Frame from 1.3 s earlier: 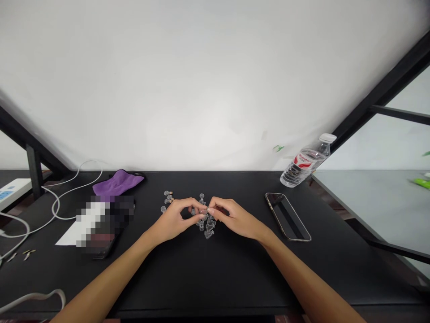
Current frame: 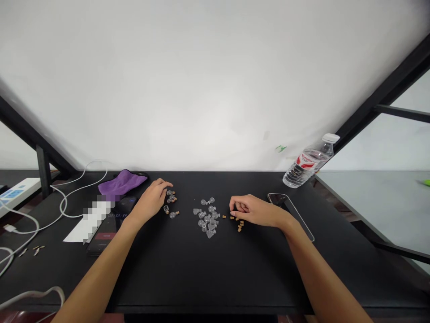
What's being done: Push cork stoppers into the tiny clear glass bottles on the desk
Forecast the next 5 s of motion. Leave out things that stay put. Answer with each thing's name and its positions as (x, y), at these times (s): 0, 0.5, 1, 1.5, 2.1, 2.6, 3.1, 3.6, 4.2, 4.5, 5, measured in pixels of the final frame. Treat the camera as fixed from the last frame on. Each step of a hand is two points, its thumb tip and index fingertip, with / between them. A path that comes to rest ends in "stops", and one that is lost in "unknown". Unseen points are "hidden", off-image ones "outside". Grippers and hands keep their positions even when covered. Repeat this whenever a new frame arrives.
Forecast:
tiny clear glass bottle: (169, 192) (181, 189) (201, 209) (202, 208) (201, 206) hidden hidden hidden hidden hidden hidden
tiny clear glass bottle: hidden hidden hidden hidden hidden (176, 199) (198, 203) (203, 208) (194, 203) (197, 206) hidden
small cork stopper: hidden hidden (208, 209) (216, 208) (235, 215) hidden hidden hidden hidden hidden hidden
small cork stopper: hidden hidden hidden hidden hidden hidden (202, 204) (209, 209) (232, 217) (233, 218) hidden
left hand: (165, 189)/(174, 187) (181, 191)/(186, 189) (205, 212)/(212, 208) (204, 210)/(210, 207) (201, 207)/(203, 204) (176, 198)/(180, 196) (200, 204)/(199, 201) (209, 213)/(210, 203) (195, 204)/(198, 201) (198, 207)/(199, 203) (175, 207)/(176, 204)
right hand: (231, 213)/(235, 214) (225, 205)/(229, 210) (211, 208)/(214, 217) (217, 209)/(225, 215) (238, 218)/(244, 219) (237, 208)/(241, 213) (213, 208)/(215, 213) (211, 204)/(217, 217) (233, 216)/(239, 219) (238, 221)/(244, 222) (234, 217)/(240, 217)

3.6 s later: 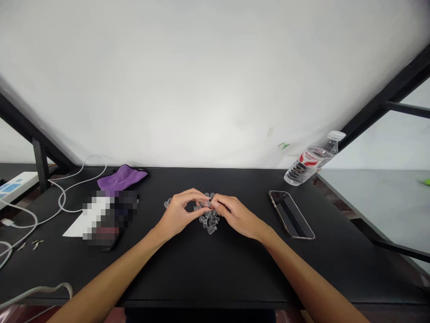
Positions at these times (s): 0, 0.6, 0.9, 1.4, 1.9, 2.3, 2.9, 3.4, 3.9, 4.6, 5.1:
tiny clear glass bottle: (205, 205) (195, 199) (198, 202) hidden hidden hidden hidden hidden hidden hidden hidden
tiny clear glass bottle: hidden hidden hidden (174, 200) (196, 201) (201, 204) (184, 197) (184, 197) hidden hidden hidden
tiny clear glass bottle: hidden hidden hidden hidden hidden hidden hidden (176, 201) (204, 210) (207, 206) (193, 209)
small cork stopper: (211, 205) (233, 213) (234, 215) hidden hidden hidden hidden hidden hidden hidden hidden
small cork stopper: hidden hidden hidden hidden (200, 203) (212, 204) (232, 215) hidden hidden hidden hidden
small cork stopper: hidden hidden hidden hidden hidden hidden hidden hidden (208, 210) (211, 205) (233, 211)
left hand: (211, 209)/(212, 200) (196, 200)/(199, 197) (199, 203)/(200, 200) (176, 203)/(177, 200) (198, 203)/(197, 200) (207, 211)/(204, 207) (189, 197)/(186, 197) (179, 202)/(177, 201) (207, 213)/(205, 206) (209, 210)/(208, 205) (194, 211)/(194, 209)
right hand: (213, 201)/(218, 213) (234, 212)/(240, 216) (239, 218)/(246, 219) (235, 213)/(242, 214) (214, 206)/(216, 213) (211, 204)/(217, 215) (234, 217)/(241, 219) (233, 212)/(240, 214) (208, 211)/(214, 219) (211, 204)/(217, 214) (233, 211)/(240, 214)

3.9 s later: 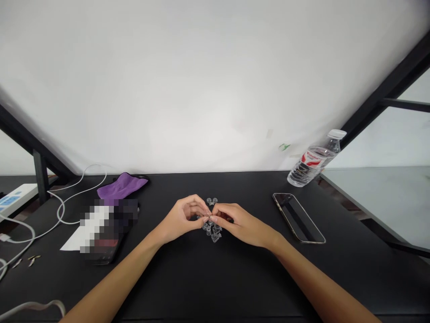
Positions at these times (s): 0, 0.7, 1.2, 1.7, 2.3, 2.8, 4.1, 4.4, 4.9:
tiny clear glass bottle: (206, 217) (209, 213) (195, 216) (195, 225) (195, 225) (195, 225) (195, 225) hidden hidden
tiny clear glass bottle: hidden hidden hidden hidden (184, 211) (204, 214) (190, 219) hidden hidden
small cork stopper: (210, 216) (214, 211) (237, 217) hidden hidden hidden hidden hidden hidden
small cork stopper: hidden hidden hidden hidden hidden (209, 216) (237, 223) hidden hidden
left hand: (210, 220)/(208, 213) (211, 216)/(210, 211) (196, 218)/(196, 216) (191, 223)/(190, 214) (184, 216)/(184, 214) (208, 219)/(207, 213) (192, 197)/(189, 202) (198, 201)/(203, 195) (199, 203)/(204, 196)
right hand: (210, 217)/(217, 226) (214, 210)/(220, 220) (236, 217)/(244, 220) (241, 224)/(246, 223) (233, 209)/(238, 213) (208, 220)/(211, 224) (239, 223)/(240, 217) (229, 230)/(223, 216) (232, 226)/(230, 227)

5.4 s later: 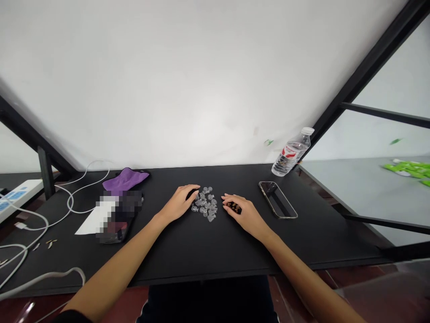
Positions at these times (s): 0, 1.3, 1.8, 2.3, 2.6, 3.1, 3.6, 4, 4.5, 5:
pile of tiny glass bottles: (205, 204) (205, 202) (205, 204) (204, 202) (200, 200) (197, 203) (197, 208) (203, 209) stops
right hand: (226, 206)/(224, 206) (213, 191)/(206, 192) (212, 191)/(203, 187) (207, 196)/(203, 184) (202, 199)/(203, 184) (195, 202)/(191, 189) (196, 200)/(190, 194) (208, 190)/(202, 189) (218, 182)/(212, 184) (223, 192)/(224, 196)

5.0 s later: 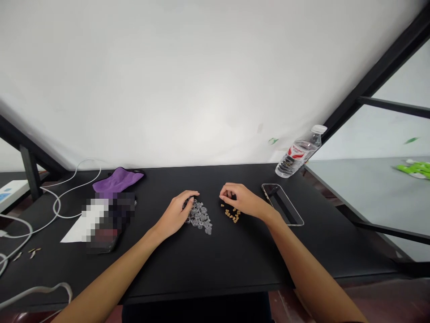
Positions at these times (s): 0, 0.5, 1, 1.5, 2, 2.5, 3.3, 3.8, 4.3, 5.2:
left hand: (194, 197)/(201, 195) (182, 193)/(191, 189) (182, 194)/(191, 190) (188, 195)/(195, 192) (194, 196)/(201, 195) (194, 197)/(202, 195) (181, 200)/(183, 202) (180, 205)/(182, 207) (181, 203)/(182, 206) (187, 199)/(192, 199)
right hand: (222, 197)/(223, 200) (221, 191)/(221, 197) (221, 190)/(222, 195) (223, 190)/(223, 195) (225, 193)/(225, 198) (218, 198)/(218, 203) (213, 203)/(212, 208) stops

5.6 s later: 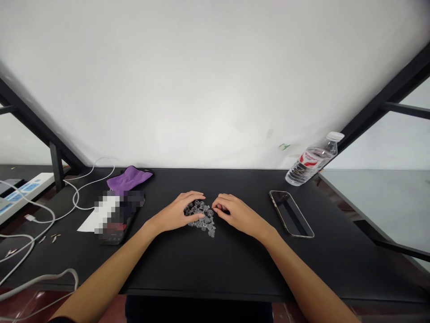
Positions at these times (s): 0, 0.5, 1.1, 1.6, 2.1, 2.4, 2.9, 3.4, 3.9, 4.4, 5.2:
left hand: (202, 216)/(206, 198) (208, 245)/(216, 207) (209, 233)/(214, 208) (209, 230)/(213, 204) (209, 221)/(209, 200) (212, 230)/(213, 201) (211, 225)/(214, 205) (208, 222)/(210, 203) (207, 219)/(208, 203) (207, 220)/(208, 201) (208, 212)/(211, 201)
right hand: (218, 208)/(215, 212) (215, 240)/(222, 229) (211, 226)/(216, 223) (226, 200)/(228, 203) (209, 210)/(206, 205) (213, 210)/(210, 206) (218, 212)/(217, 210) (221, 210)/(219, 210) (222, 210)/(221, 210) (221, 210)/(220, 210) (215, 206)/(213, 199)

